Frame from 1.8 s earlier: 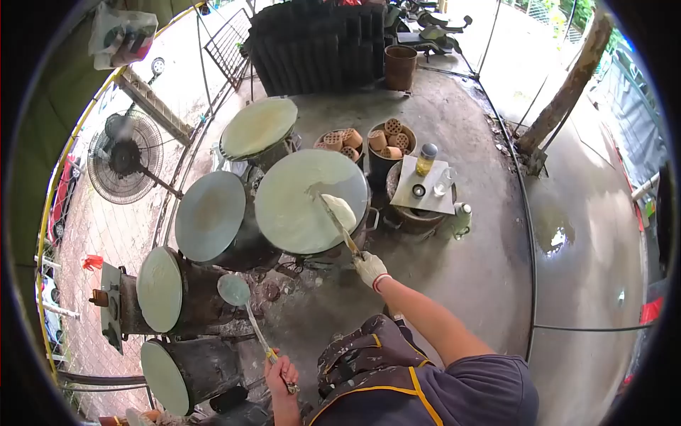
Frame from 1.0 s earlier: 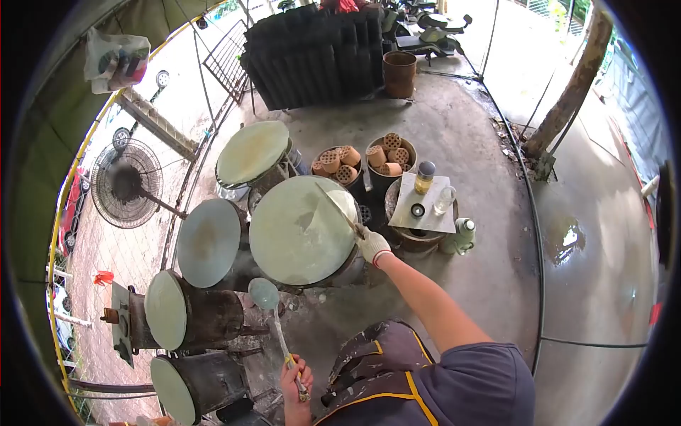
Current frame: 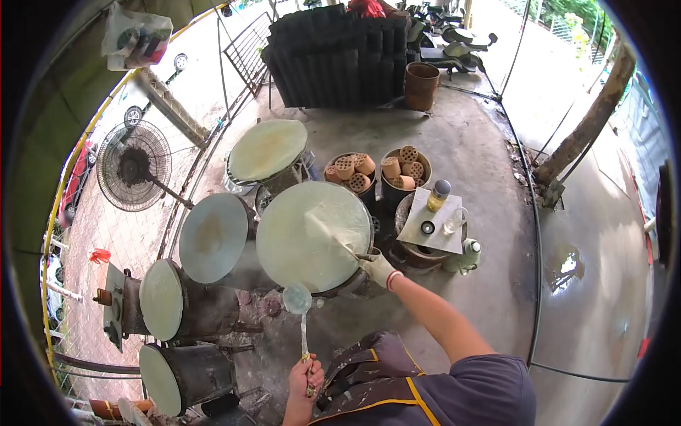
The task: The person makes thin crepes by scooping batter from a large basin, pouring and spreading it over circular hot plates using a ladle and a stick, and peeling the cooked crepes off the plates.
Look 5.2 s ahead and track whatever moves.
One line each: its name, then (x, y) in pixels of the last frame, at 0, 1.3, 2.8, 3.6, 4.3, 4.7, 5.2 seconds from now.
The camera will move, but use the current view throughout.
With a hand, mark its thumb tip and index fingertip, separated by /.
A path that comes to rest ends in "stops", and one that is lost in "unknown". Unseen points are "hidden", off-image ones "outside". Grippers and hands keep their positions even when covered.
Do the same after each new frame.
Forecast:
long-handled metal ladle: (303, 330) (242, 291) (181, 228) (166, 254) (150, 276) (145, 285) (149, 303)
long flat spreading stick: (347, 248) (335, 264) (203, 227) (211, 228) (217, 224) (200, 220) (198, 233)
left hand: (308, 360)/(313, 356) (250, 324)/(254, 317) (176, 254)/(174, 244) (161, 281)/(159, 267) (159, 290)/(161, 286) (158, 301)/(157, 299) (163, 316)/(162, 314)
right hand: (359, 261)/(356, 259) (347, 284)/(345, 274) (204, 243)/(210, 242) (214, 235)/(217, 233) (215, 229)/(216, 229) (202, 222)/(205, 225) (202, 228)/(205, 232)

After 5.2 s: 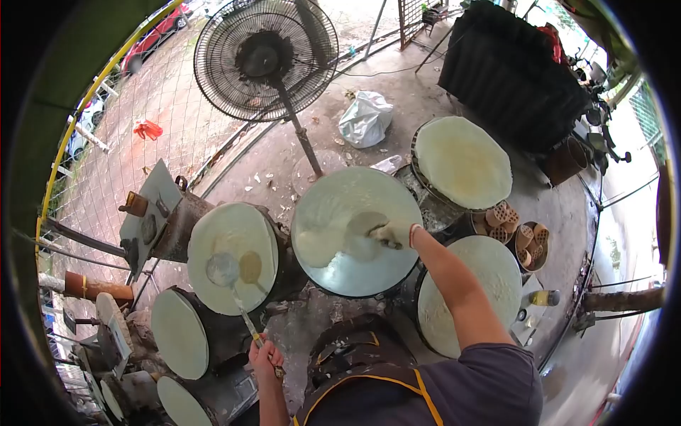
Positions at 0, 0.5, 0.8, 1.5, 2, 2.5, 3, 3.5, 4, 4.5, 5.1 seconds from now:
long-handled metal ladle: (242, 309) (249, 323) (253, 331) (208, 344) (220, 353) (280, 366) (314, 356) (285, 342) (301, 342) (318, 350) (335, 303)
long flat spreading stick: (362, 235) (369, 259) (373, 273) (300, 309) (343, 314) (378, 314) (388, 319) (405, 296) (402, 272) (388, 271) (361, 297)
right hand: (374, 234)/(372, 238) (393, 260)/(392, 261) (395, 280)/(396, 281) (291, 320)/(298, 317) (332, 322)/(339, 318) (380, 335)/(381, 333) (395, 344)/(397, 340) (401, 305)/(405, 293) (403, 286)/(403, 278) (393, 282)/(391, 277) (372, 320)/(370, 317)

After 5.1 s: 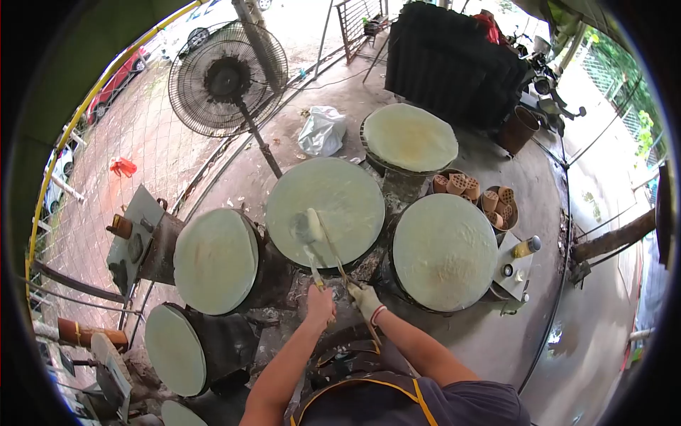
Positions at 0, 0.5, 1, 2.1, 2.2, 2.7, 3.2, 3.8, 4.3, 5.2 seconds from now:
long-handled metal ladle: (313, 264) (262, 308) (172, 391) (157, 367) (156, 358) (163, 358) (196, 338) (227, 301) (206, 388) outside
long flat spreading stick: (338, 264) (324, 279) (161, 303) (219, 221) (228, 219) (219, 236) (322, 86) (376, 149) (238, 243) outside
thin round crepe: (176, 349) (176, 349) (176, 349) (202, 270) (208, 266) (193, 267) (311, 174) (405, 128) (396, 140) (396, 140)
thin round crepe: (216, 261) (216, 261) (216, 261) hidden hidden (209, 266) (321, 176) (407, 134) hidden hidden
left hand: (331, 288)/(326, 290) (271, 337)/(274, 336) (186, 402)/(186, 400) (165, 382)/(167, 378) (165, 375)/(167, 372) (172, 372)/(174, 370) (206, 352)/(209, 350) (239, 323)/(242, 327) (233, 405)/(231, 398) outside
right hand: (353, 284)/(351, 283) (332, 287)/(329, 278) (173, 315)/(179, 310) (223, 246)/(232, 244) (231, 240)/(242, 236) (212, 245)/(216, 240) (335, 122)/(337, 119) (396, 155)/(397, 154) (272, 247)/(262, 236) outside

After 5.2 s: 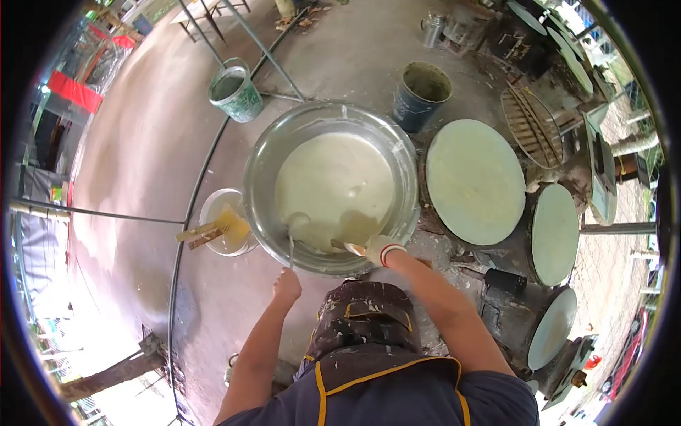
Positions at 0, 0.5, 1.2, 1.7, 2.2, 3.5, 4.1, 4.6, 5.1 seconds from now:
long-handled metal ladle: (292, 250) (294, 194) (334, 227) (297, 115) (381, 199) outside (524, 416) (534, 407) (542, 395)
long flat spreading stick: (349, 247) (370, 209) (364, 235) (369, 163) (430, 239) outside outside (506, 423) outside
left hand: (293, 282)/(289, 277) (299, 243)/(295, 242) (341, 252)/(339, 254) (305, 197)/(300, 189) (372, 251)/(367, 248) outside (524, 407)/(526, 407) (536, 396)/(538, 397) (547, 376)/(550, 384)
right hand: (363, 248)/(372, 251) (389, 231)/(384, 237) (370, 242)/(369, 245) (385, 196)/(376, 193) (435, 253)/(428, 249) outside outside (503, 423)/(501, 420) outside

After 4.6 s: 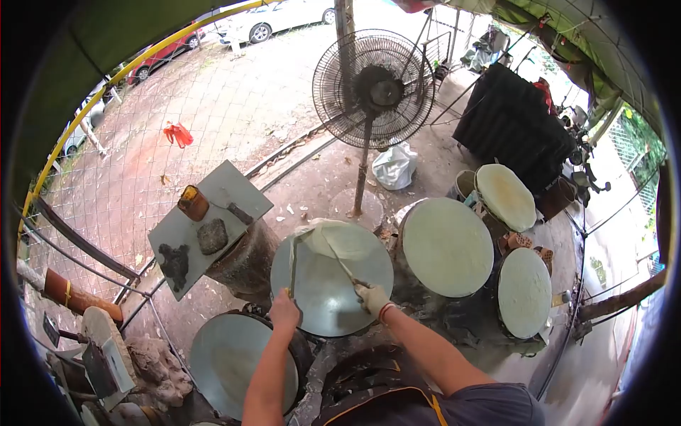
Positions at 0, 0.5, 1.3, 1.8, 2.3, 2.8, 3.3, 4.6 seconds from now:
long-handled metal ladle: (293, 266) (277, 293) (259, 311) (272, 335) (325, 348) (345, 353) (331, 360) outside
long flat spreading stick: (348, 273) (367, 276) (332, 271) (343, 282) (372, 250) (363, 282) (382, 307) (351, 357)
left hand: (289, 304)/(284, 291) (267, 341)/(261, 316) (290, 348)/(286, 347) (307, 356)/(304, 358) (358, 382)/(348, 381) (378, 387)/(365, 385) (359, 395)/(350, 393) outside
right hand: (359, 288)/(356, 286) (370, 283)/(373, 279) (348, 278)/(345, 277) (363, 274)/(362, 279) (377, 256)/(377, 259) (373, 281)/(368, 283) (401, 311)/(394, 309) (363, 368)/(364, 366)

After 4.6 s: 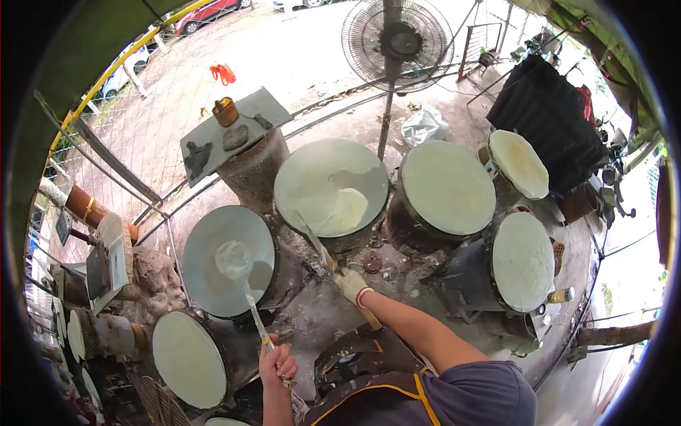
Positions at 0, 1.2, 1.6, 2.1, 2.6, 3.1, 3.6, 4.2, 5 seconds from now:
long-handled metal ladle: (253, 309) (340, 258) (337, 261) (354, 266) (340, 225) (348, 217) (241, 238) (213, 242) (184, 268)
long flat spreading stick: (328, 260) (381, 210) (393, 196) (369, 189) (380, 229) (375, 217) (344, 222) (251, 241) (236, 242)
left hand: (274, 349)/(274, 337) (351, 301)/(352, 295) (343, 293)/(348, 287) (359, 289)/(363, 289) (364, 247)/(360, 247) (355, 244)/(361, 242) (272, 281)/(269, 275) (222, 271)/(217, 266) (190, 301)/(182, 287)
right hand: (336, 273)/(339, 276) (383, 217)/(380, 208) (396, 203)/(394, 198) (384, 194)/(380, 193) (389, 235)/(386, 236) (384, 225)/(377, 219) (354, 233)/(349, 225) (260, 255)/(264, 247) (241, 253)/(243, 250)

